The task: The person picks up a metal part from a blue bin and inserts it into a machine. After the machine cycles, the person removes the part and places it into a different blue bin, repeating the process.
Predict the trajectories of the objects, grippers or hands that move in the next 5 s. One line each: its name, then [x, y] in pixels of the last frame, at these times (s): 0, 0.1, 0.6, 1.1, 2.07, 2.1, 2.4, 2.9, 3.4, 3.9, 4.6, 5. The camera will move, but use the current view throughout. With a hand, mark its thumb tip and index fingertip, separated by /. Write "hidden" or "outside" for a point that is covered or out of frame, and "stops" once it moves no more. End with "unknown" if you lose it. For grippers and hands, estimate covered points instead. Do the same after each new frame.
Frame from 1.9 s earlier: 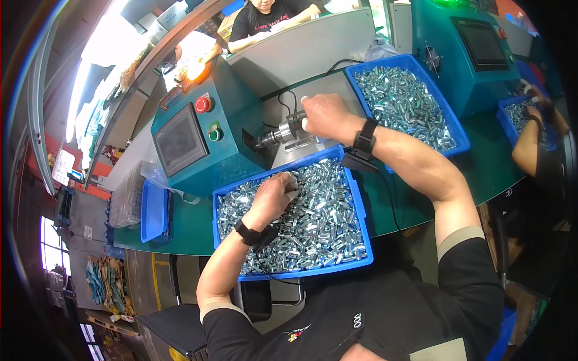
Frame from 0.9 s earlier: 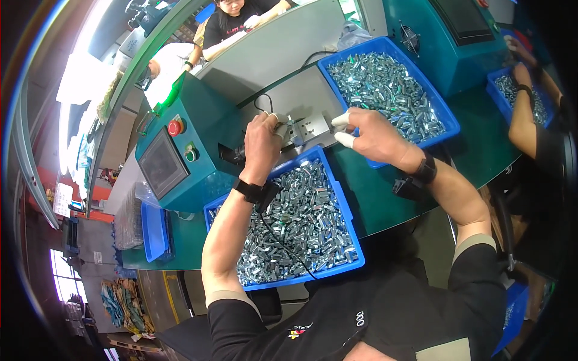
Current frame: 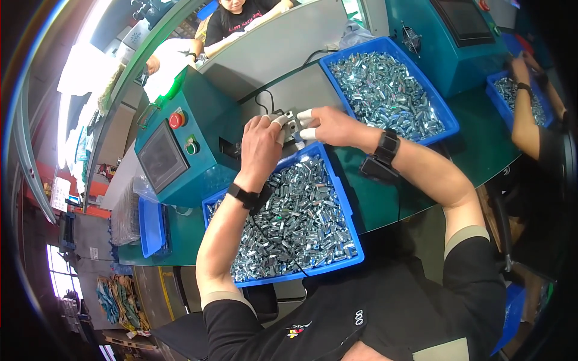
sliding metal fixture block: [295, 129] [294, 127] [284, 129] [279, 133] [279, 133] [282, 131] [296, 127] stops
left hand: [280, 132]/[283, 123] [277, 141]/[281, 129] [273, 201]/[274, 190] [274, 203]/[274, 190] [283, 196]/[283, 185] [283, 196]/[283, 185] [278, 194]/[277, 184] [274, 169]/[274, 161] [262, 171]/[260, 162] [267, 219]/[266, 211] [225, 264]/[214, 257] [225, 265]/[216, 258]
right hand: [302, 133]/[298, 120] [301, 134]/[295, 121] [295, 131]/[288, 128] [292, 136]/[282, 131] [289, 129]/[288, 127] [289, 127]/[289, 125] [285, 118]/[295, 103] [289, 115]/[290, 106] [291, 111]/[292, 107] [289, 98]/[289, 94] [275, 128]/[271, 127] [276, 126]/[275, 122]

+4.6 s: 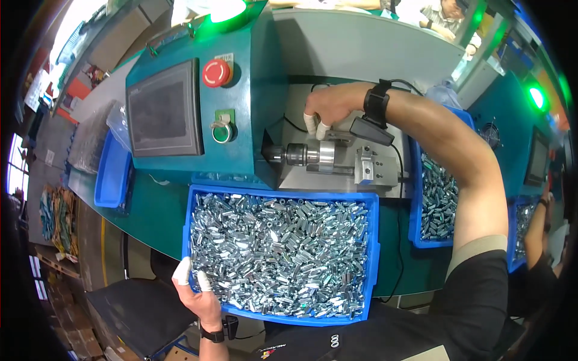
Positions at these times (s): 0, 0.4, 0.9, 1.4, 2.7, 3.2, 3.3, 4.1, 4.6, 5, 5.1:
small silver metal sleeve: hidden hidden [293, 135] [293, 135] [301, 113] [464, 123] hidden hidden hidden hidden hidden
left hand: [200, 272]/[189, 260] [199, 273]/[190, 261] [195, 273]/[188, 263] [195, 271]/[189, 261] [201, 274]/[198, 265] [199, 266]/[197, 256] [199, 264]/[196, 254] [190, 254]/[189, 244] [188, 254]/[188, 245] [238, 259]/[241, 252] [281, 255]/[290, 246]
right hand: [320, 136]/[313, 129] [323, 135]/[321, 126] [350, 68]/[351, 71] [314, 124]/[305, 118] [312, 112]/[308, 109] [464, 130]/[462, 120] [459, 147]/[459, 138] [524, 289]/[496, 227] [517, 328]/[494, 294] [388, 209]/[377, 202] [365, 217]/[357, 209]

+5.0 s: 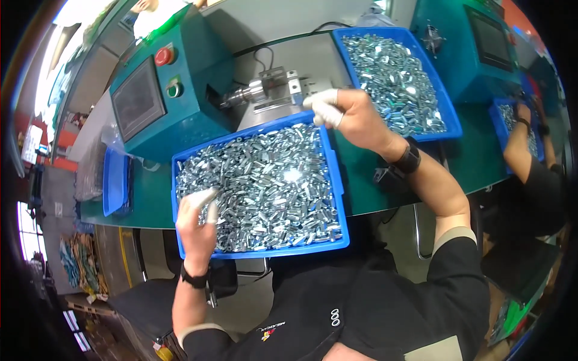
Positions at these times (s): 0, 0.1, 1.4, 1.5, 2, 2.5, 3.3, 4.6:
sliding metal fixture block: [298, 88] [298, 88] [298, 88] [298, 88] [298, 88] [298, 88] [282, 88] [272, 94]
left hand: [213, 204]/[212, 194] [247, 189]/[250, 176] [278, 80]/[280, 74] [277, 82]/[278, 75] [273, 84]/[277, 78] [273, 91]/[276, 87] [222, 169]/[224, 152] [261, 148]/[262, 140]
right hand: [316, 108]/[306, 108] [305, 128]/[297, 124] [325, 152]/[324, 145] [325, 153]/[324, 145] [324, 153]/[322, 147] [318, 138]/[315, 123] [291, 98]/[284, 88] [281, 96]/[278, 89]

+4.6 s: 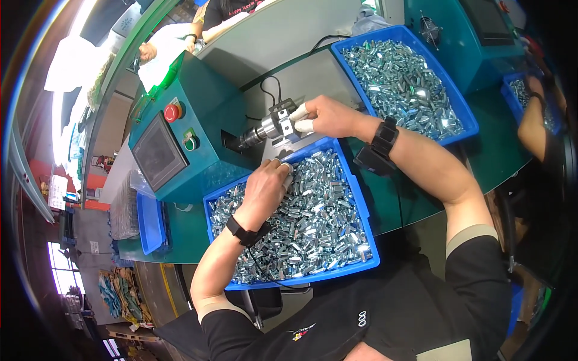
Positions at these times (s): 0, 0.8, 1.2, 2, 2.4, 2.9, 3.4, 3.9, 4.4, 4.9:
sliding metal fixture block: [288, 125] [301, 130] [307, 118] [307, 118] [302, 119] [289, 122] [287, 126] [288, 125] [306, 120] [309, 119]
small silver metal sleeve: hidden hidden [277, 150] [292, 114] hidden hidden hidden hidden hidden hidden
left hand: [288, 179]/[287, 171] [287, 186]/[288, 177] [290, 159]/[290, 152] [283, 121]/[289, 112] [280, 163]/[285, 137] [258, 218]/[256, 203] [276, 208]/[275, 192] [284, 196]/[287, 181] [287, 183]/[286, 176] [274, 180]/[277, 175]
right hand: [297, 126]/[293, 119] [292, 105]/[297, 98] [361, 69]/[365, 45] [334, 94]/[332, 73] [311, 131]/[305, 116] [297, 132]/[291, 123] [298, 130]/[290, 119] [296, 126]/[292, 119] [291, 108]/[300, 98] [315, 98]/[319, 81]

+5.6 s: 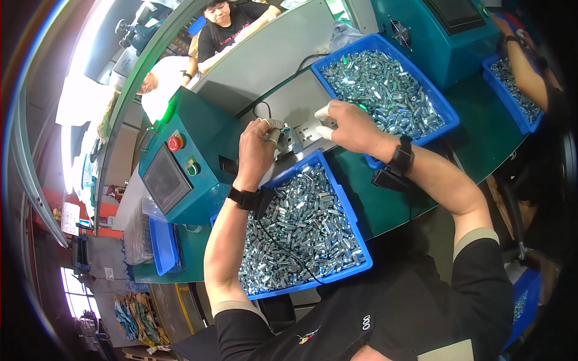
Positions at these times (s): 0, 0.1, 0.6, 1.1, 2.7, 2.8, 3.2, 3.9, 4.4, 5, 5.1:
sliding metal fixture block: [297, 138] [297, 138] [297, 138] [281, 142] [292, 146] [292, 145] [295, 143] [298, 139] [298, 139] [277, 144] [278, 144]
small silver metal sleeve: hidden hidden hidden hidden hidden hidden [279, 181] [281, 130] [283, 131] hidden hidden
left hand: [278, 132]/[279, 126] [277, 132]/[280, 126] [275, 137]/[277, 136] [260, 190]/[265, 178] [293, 203]/[288, 197] [293, 203]/[287, 197] [286, 185]/[280, 178] [275, 139]/[275, 134] [276, 140]/[280, 131] [261, 215]/[259, 203] [265, 222]/[262, 210]
right hand: [318, 130]/[319, 117] [319, 130]/[319, 117] [317, 134]/[313, 122] [294, 148]/[286, 140] [283, 132]/[285, 121] [284, 132]/[285, 121] [285, 133]/[282, 125] [337, 112]/[340, 91] [316, 143]/[317, 127] [289, 150]/[283, 143] [288, 149]/[282, 145]

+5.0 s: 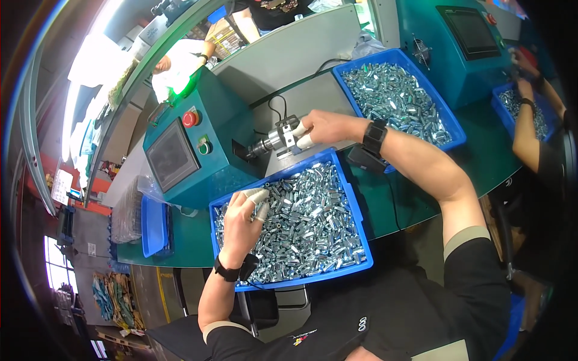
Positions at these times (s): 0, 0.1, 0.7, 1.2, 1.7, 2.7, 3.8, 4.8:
sliding metal fixture block: [291, 138] [291, 138] [290, 139] [303, 136] [313, 134] stops
small silver metal sleeve: hidden hidden hidden hidden hidden [294, 259] [287, 153] [295, 131]
left hand: [266, 205]/[266, 192] [269, 213]/[268, 200] [288, 220]/[289, 208] [309, 205]/[307, 197] [298, 229]/[298, 217] [295, 256]/[287, 252] [281, 159]/[280, 152] [295, 135]/[299, 128]
right hand: [301, 146]/[295, 139] [300, 144]/[295, 140] [303, 144]/[294, 137] [309, 132]/[308, 131] [316, 126]/[321, 128] [303, 129]/[309, 114] [328, 111]/[335, 96] [313, 130]/[311, 125]

